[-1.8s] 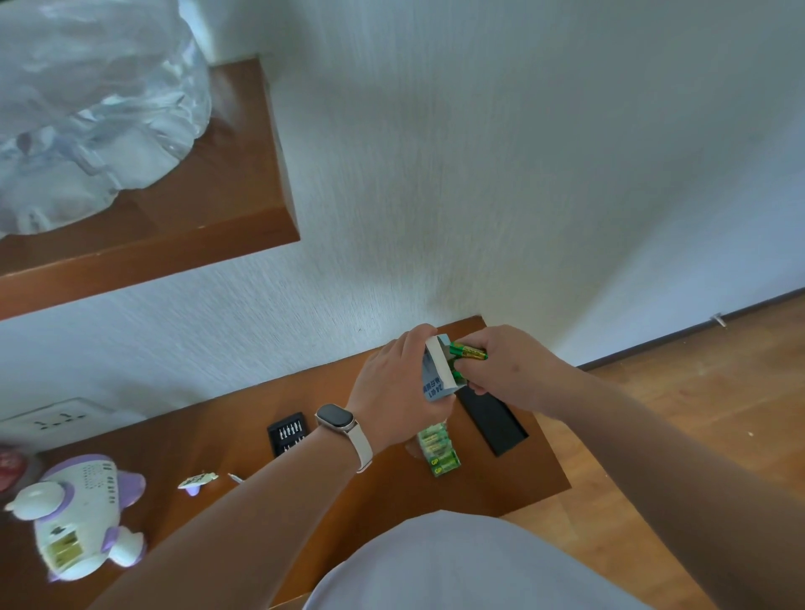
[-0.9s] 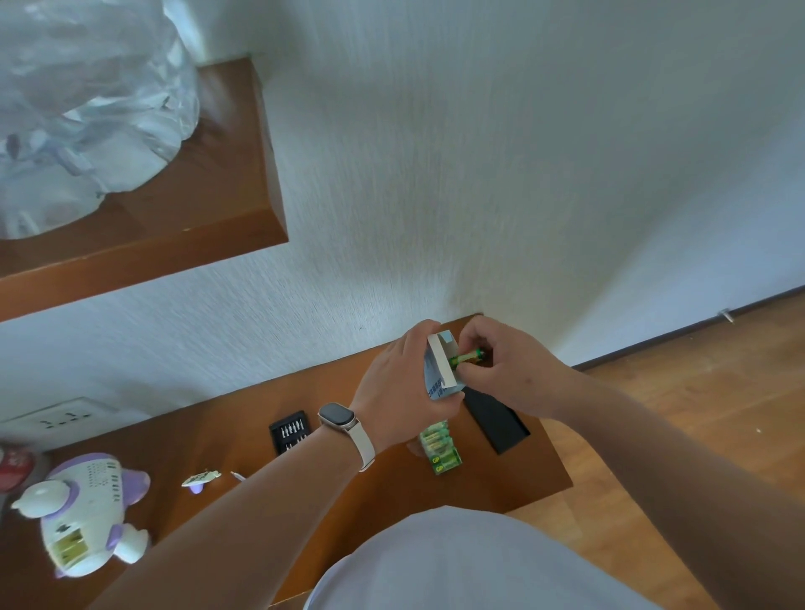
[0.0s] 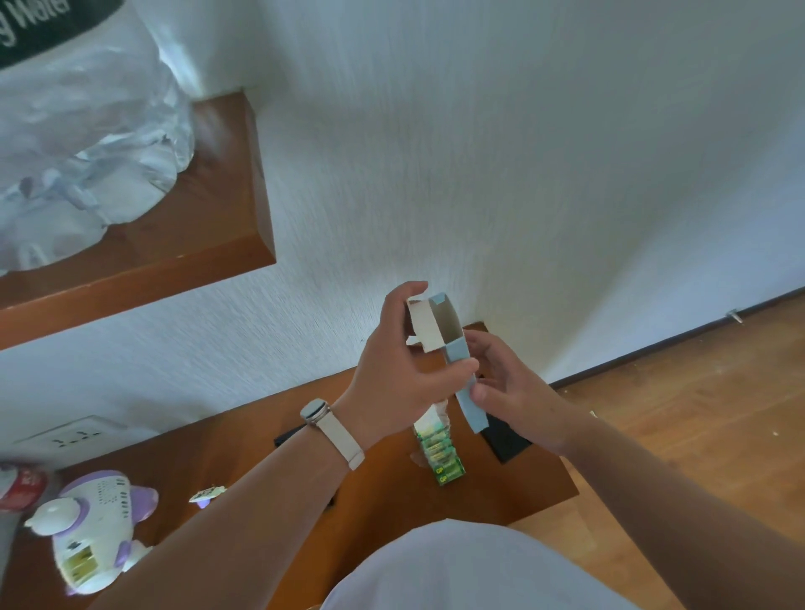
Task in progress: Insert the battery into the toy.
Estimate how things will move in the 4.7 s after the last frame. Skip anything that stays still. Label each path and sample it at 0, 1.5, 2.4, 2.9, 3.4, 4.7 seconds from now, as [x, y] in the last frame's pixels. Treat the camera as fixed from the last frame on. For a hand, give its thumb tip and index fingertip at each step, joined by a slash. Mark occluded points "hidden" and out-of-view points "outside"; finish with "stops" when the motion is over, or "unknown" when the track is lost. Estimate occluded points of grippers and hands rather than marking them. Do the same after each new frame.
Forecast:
light blue cardboard box: [455, 356] [475, 364] [450, 369] [428, 373] [391, 422] [373, 455]
left hand: [478, 365]/[434, 283] [436, 332]/[448, 337] [412, 346]/[415, 363] [395, 358]/[389, 352] [382, 427]/[375, 416] [361, 466]/[353, 437]
right hand: [452, 387]/[449, 339] [468, 406]/[478, 343] [448, 407]/[462, 347] [428, 414]/[447, 357] [393, 451]/[406, 419] [387, 454]/[391, 445]

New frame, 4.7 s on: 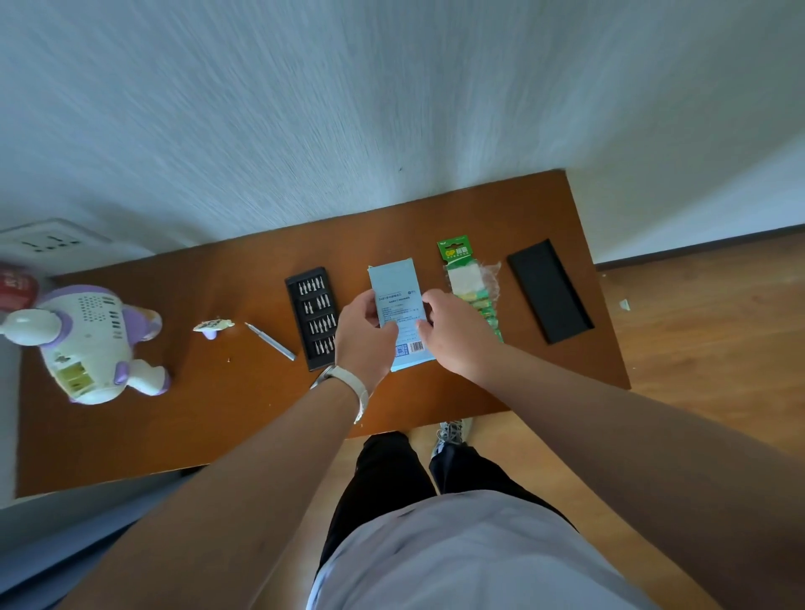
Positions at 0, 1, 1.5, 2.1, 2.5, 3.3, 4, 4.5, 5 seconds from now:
green battery blister pack: [469, 284] [485, 288] [485, 288] [485, 288] [482, 290] stops
green AA battery: hidden hidden [490, 302] [503, 307] [500, 304] [531, 267] [243, 286] [42, 366] [21, 383]
green AA battery: hidden hidden [494, 295] [507, 300] [506, 299] [550, 273] [258, 282] [54, 360] [31, 377]
left hand: [386, 322]/[379, 290] [463, 305]/[458, 288] [477, 307]/[462, 287] [480, 308]/[465, 286] [479, 309]/[462, 288] [538, 278]/[535, 264] [267, 295]/[273, 283] [58, 367]/[62, 358] [42, 387]/[27, 373]
right hand: [418, 315]/[423, 306] [485, 295]/[482, 284] [502, 294]/[501, 282] [509, 314]/[515, 302] [500, 310]/[519, 309] [538, 289]/[550, 308] [262, 320]/[281, 330] [65, 383]/[84, 381] [28, 401]/[56, 400]

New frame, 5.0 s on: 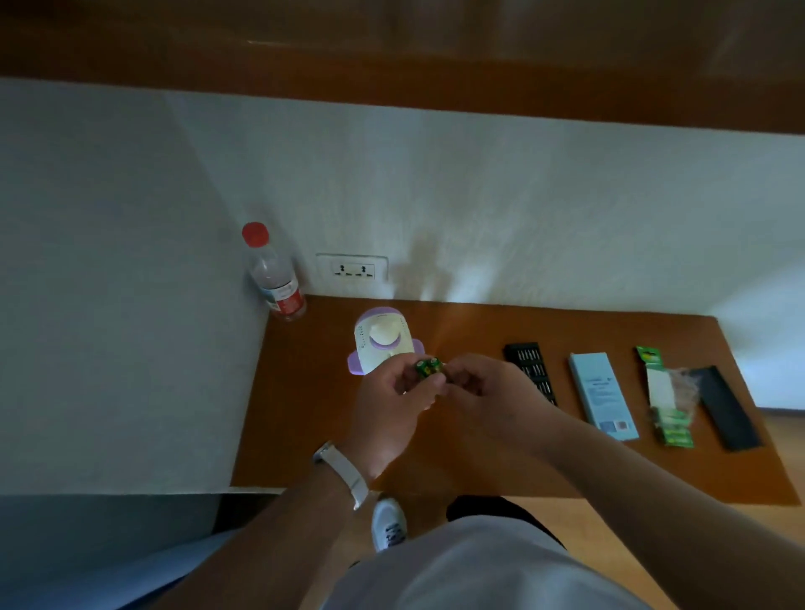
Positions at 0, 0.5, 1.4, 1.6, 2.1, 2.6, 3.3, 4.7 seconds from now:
green AA battery: [424, 369] [399, 355] [396, 364] [387, 362] [380, 368] [387, 374] stops
green AA battery: [435, 366] [421, 354] [409, 365] [406, 360] [406, 365] [402, 372] stops
left hand: [437, 376]/[436, 362] [413, 356]/[419, 342] [391, 369]/[397, 341] [388, 366]/[389, 357] [384, 373]/[384, 357] [389, 378]/[388, 358] [388, 382]/[383, 366] [539, 403]/[537, 370]
right hand: [437, 383]/[441, 389] [420, 369]/[412, 358] [407, 378]/[400, 365] [405, 373]/[398, 360] [404, 375]/[403, 362] [401, 376]/[399, 370] [401, 380]/[401, 373] [574, 404]/[559, 376]

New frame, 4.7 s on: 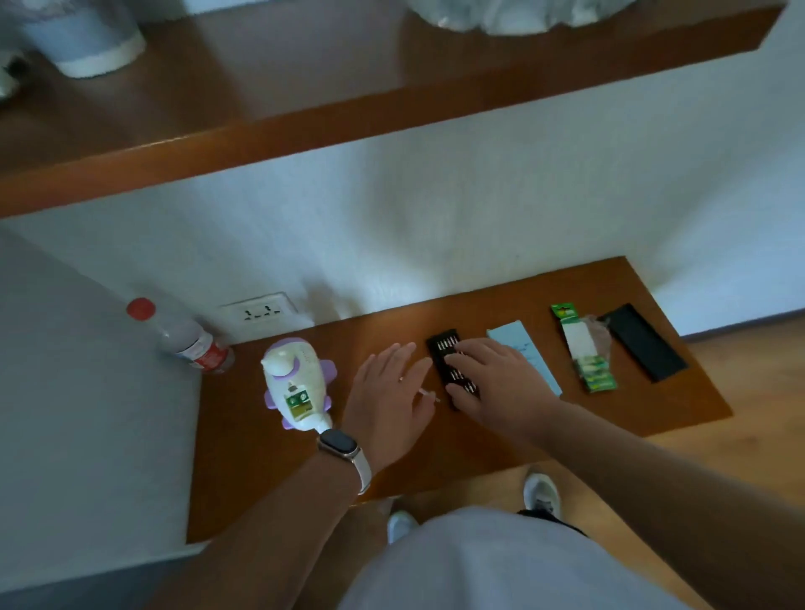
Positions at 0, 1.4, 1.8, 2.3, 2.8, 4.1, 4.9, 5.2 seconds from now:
green AA battery: hidden hidden hidden hidden hidden [627, 300] [442, 348] [343, 400]
green AA battery: hidden hidden hidden hidden hidden [647, 306] [463, 347] [365, 398]
left hand: [427, 391]/[423, 360] [594, 381]/[584, 368] [583, 381]/[582, 378] [592, 383]/[585, 374] [599, 379]/[585, 368] [639, 305]/[628, 289] [448, 346]/[445, 340] [347, 402]/[342, 392]
right hand: [448, 384]/[445, 360] [615, 359]/[602, 350] [597, 360]/[589, 356] [594, 358]/[594, 356] [594, 359]/[595, 352] [634, 312]/[639, 318] [453, 361]/[472, 370] [359, 413]/[381, 419]

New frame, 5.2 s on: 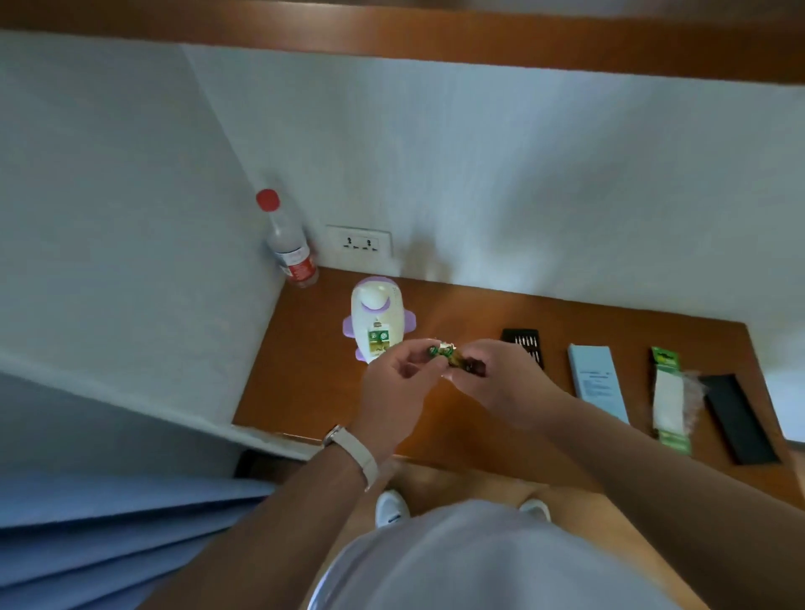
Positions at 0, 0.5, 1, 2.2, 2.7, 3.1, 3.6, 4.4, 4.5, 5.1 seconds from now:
green AA battery: [374, 336] [374, 336] [374, 336] [374, 336] [374, 336] [379, 339] [388, 343] [395, 334] [396, 332] [386, 334]
green AA battery: [384, 336] [384, 336] [384, 336] [384, 336] [384, 336] [388, 337] [398, 342] [406, 333] [407, 332] [397, 331]
green AA battery: [435, 351] [384, 367] [360, 347] [376, 348] [373, 343] [378, 349] [388, 351] [396, 344] [397, 342] [388, 343]
green AA battery: [455, 358] [408, 372] [402, 351] [387, 347] [383, 343] [389, 348] [398, 351] [407, 343] [409, 341] [399, 341]
white and purple toy: [377, 318] [377, 318] [377, 318] [377, 318] [377, 318] [379, 321] [386, 322] [395, 313] [395, 312] [381, 311]
left hand: [440, 354]/[441, 343] [393, 369]/[390, 359] [366, 351]/[364, 339] [379, 353]/[373, 340] [375, 345]/[367, 334] [371, 321]/[346, 303] [387, 319]/[379, 317] [396, 310]/[383, 306] [395, 309]/[381, 304] [382, 307]/[367, 309]
right hand: [445, 369]/[462, 384] [396, 383]/[414, 400] [391, 360]/[397, 348] [384, 356]/[381, 344] [391, 353]/[394, 341] [395, 360]/[401, 322] [398, 358]/[407, 310] [425, 355]/[434, 318] [437, 361]/[444, 331] [440, 352]/[440, 333]

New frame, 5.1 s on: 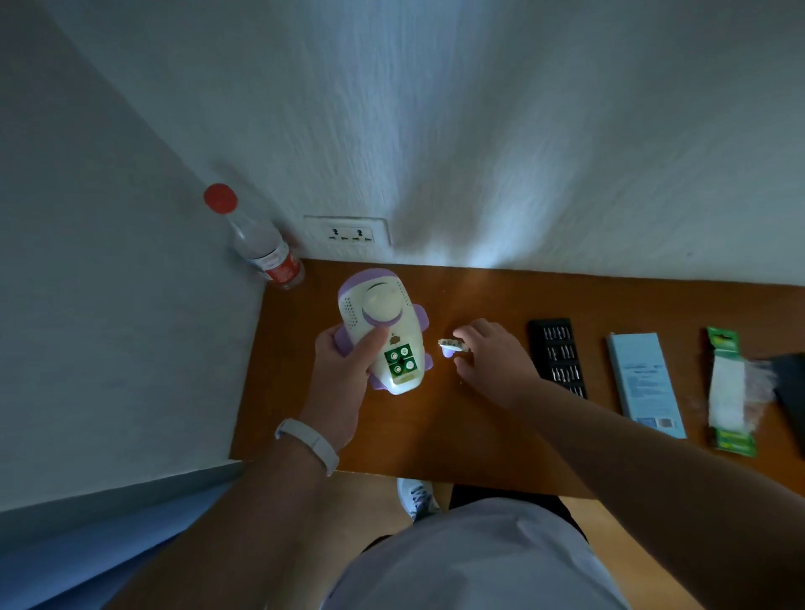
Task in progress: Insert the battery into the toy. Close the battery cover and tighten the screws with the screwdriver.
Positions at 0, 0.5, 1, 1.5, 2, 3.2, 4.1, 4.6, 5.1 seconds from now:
green AA battery: [392, 356] [391, 360] [398, 344] [411, 333] [391, 353] hidden hidden hidden hidden
green AA battery: [405, 351] [403, 355] [413, 339] [429, 326] [408, 343] hidden hidden hidden hidden
green AA battery: [396, 369] [395, 372] [402, 358] [417, 350] [399, 372] hidden hidden hidden hidden
green AA battery: [409, 365] [407, 368] [417, 353] [436, 345] [416, 365] hidden hidden hidden hidden
white and purple toy: [384, 330] [382, 333] [387, 317] [394, 304] [369, 321] [403, 341] [409, 324] [394, 316] [382, 311]
white and purple battery cover: [453, 346] [460, 347] [492, 333] [491, 342] [449, 350] [449, 418] [454, 405] [441, 400] [428, 395]
left hand: [385, 331]/[366, 322] [383, 336]/[366, 326] [394, 317]/[374, 306] [403, 304]/[395, 285] [367, 328]/[365, 292] [412, 370]/[381, 308] [425, 340]/[391, 293] [412, 348]/[364, 287] [392, 345]/[347, 266]
right hand: [457, 357]/[455, 333] [466, 352]/[459, 349] [484, 335]/[488, 338] [493, 350]/[494, 328] [462, 341]/[456, 346] [450, 397]/[431, 383] [448, 415]/[455, 361] [446, 367]/[449, 371] [425, 368]/[452, 256]

